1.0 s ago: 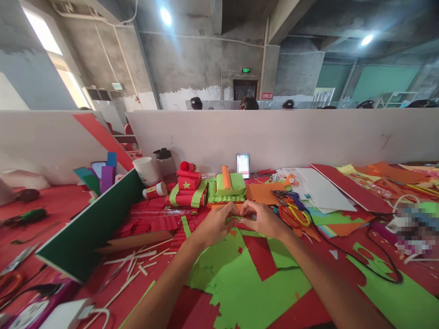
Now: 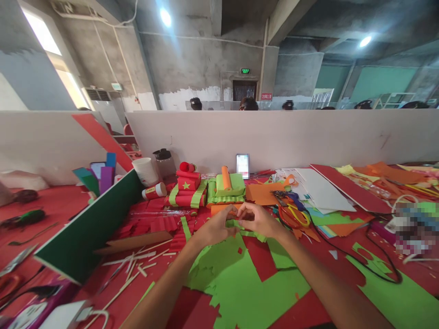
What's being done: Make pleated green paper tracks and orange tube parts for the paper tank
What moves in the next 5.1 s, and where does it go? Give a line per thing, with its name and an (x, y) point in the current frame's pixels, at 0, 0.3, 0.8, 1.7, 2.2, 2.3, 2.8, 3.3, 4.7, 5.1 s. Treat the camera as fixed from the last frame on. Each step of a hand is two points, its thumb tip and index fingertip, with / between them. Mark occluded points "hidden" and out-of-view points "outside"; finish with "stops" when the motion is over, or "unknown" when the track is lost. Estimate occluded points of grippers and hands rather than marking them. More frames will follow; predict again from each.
pleated green paper strip: (240, 228) (243, 230) (244, 229) (238, 222) (235, 222) (235, 222) (246, 222) (250, 213) (237, 213) (236, 216)
left hand: (241, 231)/(240, 220) (240, 227)/(239, 220) (239, 224)/(238, 219) (230, 227)/(228, 221) (225, 222)/(221, 219) (223, 222)/(221, 219) (241, 228)/(246, 211) (242, 220)/(246, 211) (239, 213)/(236, 215) (237, 209)/(236, 214)
right hand: (239, 224)/(239, 219) (238, 224)/(238, 218) (238, 223)/(239, 218) (247, 223)/(245, 214) (250, 224)/(246, 216) (251, 223)/(246, 215) (250, 217)/(246, 210) (251, 209)/(249, 203) (243, 219)/(243, 193) (244, 212)/(244, 190)

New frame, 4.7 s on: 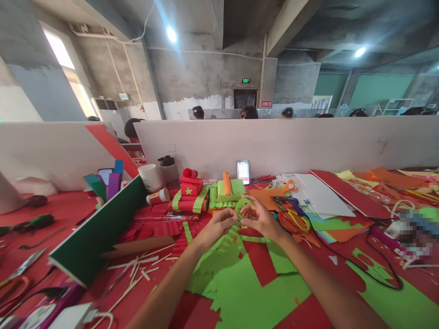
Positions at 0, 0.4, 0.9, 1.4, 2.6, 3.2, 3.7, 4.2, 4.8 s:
pleated green paper strip: (237, 218) (236, 221) (239, 211) (238, 216) (242, 220) (241, 221) (240, 223) (242, 229) (237, 227)
left hand: (239, 217)/(237, 220) (237, 213)/(236, 218) (243, 220)/(236, 215) (241, 219)/(237, 217) (240, 219)/(239, 213) (237, 217)/(240, 215) (239, 219)/(242, 215) (239, 219)/(241, 217) (237, 217)/(239, 208)
right hand: (243, 223)/(243, 198) (244, 216)/(244, 195) (244, 215)/(245, 196) (242, 219)/(242, 198) (243, 217)/(242, 215) stops

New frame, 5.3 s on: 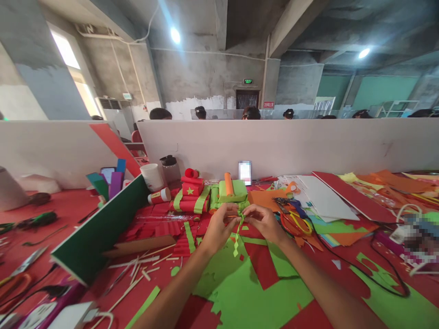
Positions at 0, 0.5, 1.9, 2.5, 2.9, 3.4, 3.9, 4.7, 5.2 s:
pleated green paper strip: (239, 228) (245, 230) (251, 229) (252, 230) (252, 228) (251, 226) (250, 225) (245, 230) (247, 236)
left hand: (240, 219)/(238, 210) (239, 219)/(241, 217) (242, 231)/(249, 218) (240, 233)/(246, 220) (240, 232)/(248, 219) (239, 228)/(245, 214) (241, 224)/(245, 214) (241, 219)/(242, 219) (244, 226)/(239, 221)
right hand: (244, 219)/(245, 217) (244, 219)/(245, 217) (245, 223)/(242, 212) (244, 226)/(241, 216) (244, 226)/(242, 216) (245, 224)/(243, 214) (244, 222)/(244, 212) (242, 227)/(241, 214) (240, 233)/(239, 222)

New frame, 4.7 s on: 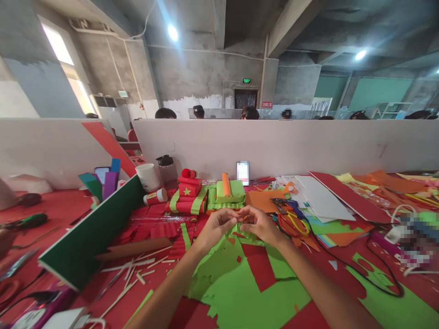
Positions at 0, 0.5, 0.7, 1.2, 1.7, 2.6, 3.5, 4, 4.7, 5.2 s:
pleated green paper strip: (243, 231) (245, 237) (242, 233) (238, 226) (242, 233) (244, 235) (260, 228) (250, 238) (256, 235) (250, 234)
orange paper tube: (230, 211) (230, 211) (230, 211) (230, 211) (230, 211) (230, 211) (230, 211) (226, 214) (227, 225) (226, 228)
left hand: (239, 220)/(239, 220) (242, 227)/(237, 222) (239, 226)/(238, 215) (231, 214)/(228, 207) (241, 232)/(242, 214) (238, 223)/(235, 209) (226, 227)/(233, 214) (228, 221)/(229, 209) (236, 226)/(238, 208) (245, 226)/(243, 213)
right hand: (240, 229)/(239, 215) (238, 234)/(237, 223) (239, 229)/(238, 219) (243, 226)/(241, 218) (241, 228)/(239, 220) (238, 228)/(235, 220) (253, 209)/(252, 205) (244, 220)/(247, 214) (245, 218)/(246, 207) (241, 224)/(246, 218)

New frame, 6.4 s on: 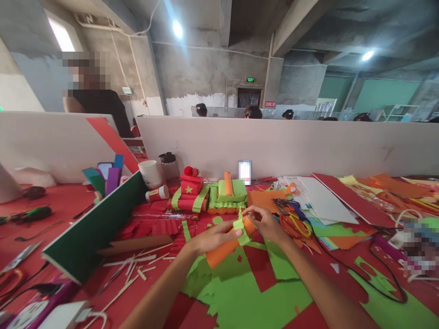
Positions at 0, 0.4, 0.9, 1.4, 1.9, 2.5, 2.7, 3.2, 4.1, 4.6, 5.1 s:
pleated green paper strip: (241, 231) (243, 236) (238, 224) (241, 219) (239, 221) (247, 205) (245, 202) (241, 207) (227, 205) (249, 209) (249, 209)
orange paper tube: (229, 243) (228, 237) (228, 234) (227, 242) (226, 230) (228, 204) (228, 204) (223, 203) (216, 197) (228, 201) (228, 205)
left hand: (242, 234)/(243, 236) (242, 226)/(243, 228) (239, 223)/(240, 210) (242, 239)/(240, 228) (240, 232)/(237, 224) (242, 219)/(244, 216) (239, 215)/(240, 210) (235, 210)/(237, 208) (227, 206)/(230, 201) (237, 214)/(239, 211) (237, 214)/(238, 210)
right hand: (245, 217)/(242, 217) (251, 209)/(245, 214) (252, 208)/(236, 216) (244, 225)/(238, 210) (242, 229)/(235, 215) (248, 212)/(249, 199) (244, 217)/(243, 203) (243, 217)/(242, 207) (291, 190)/(285, 188) (245, 189)/(251, 190) (244, 185)/(246, 190)

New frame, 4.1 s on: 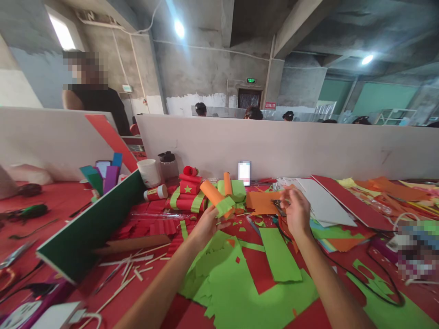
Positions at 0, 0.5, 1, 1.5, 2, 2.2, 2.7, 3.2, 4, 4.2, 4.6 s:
pleated green paper strip: (226, 206) (248, 210) (248, 210) (248, 209) (247, 209) (246, 209) (246, 209) (245, 209) (246, 212) (246, 211) (243, 214)
orange paper tube: (215, 197) (227, 201) (227, 205) (227, 204) (226, 204) (227, 203) (226, 203) (224, 200) (225, 198) (225, 198) (228, 200)
left hand: (226, 207)/(229, 202) (236, 215)/(238, 212) (236, 215)/(237, 210) (234, 214)/(236, 209) (234, 214)/(235, 209) (234, 214)/(235, 209) (235, 214)/(235, 209) (232, 212)/(234, 209) (229, 210)/(232, 209) (229, 210)/(233, 209) (234, 213)/(237, 208)
right hand: (291, 192)/(284, 190) (244, 190)/(250, 191) (243, 185)/(245, 191) (242, 186)/(243, 190) (241, 185)/(243, 187) (241, 186)/(242, 185) (241, 187)/(243, 187) (244, 184)/(243, 185) (242, 225)/(236, 212) (239, 221)/(236, 208) (238, 226)/(236, 206)

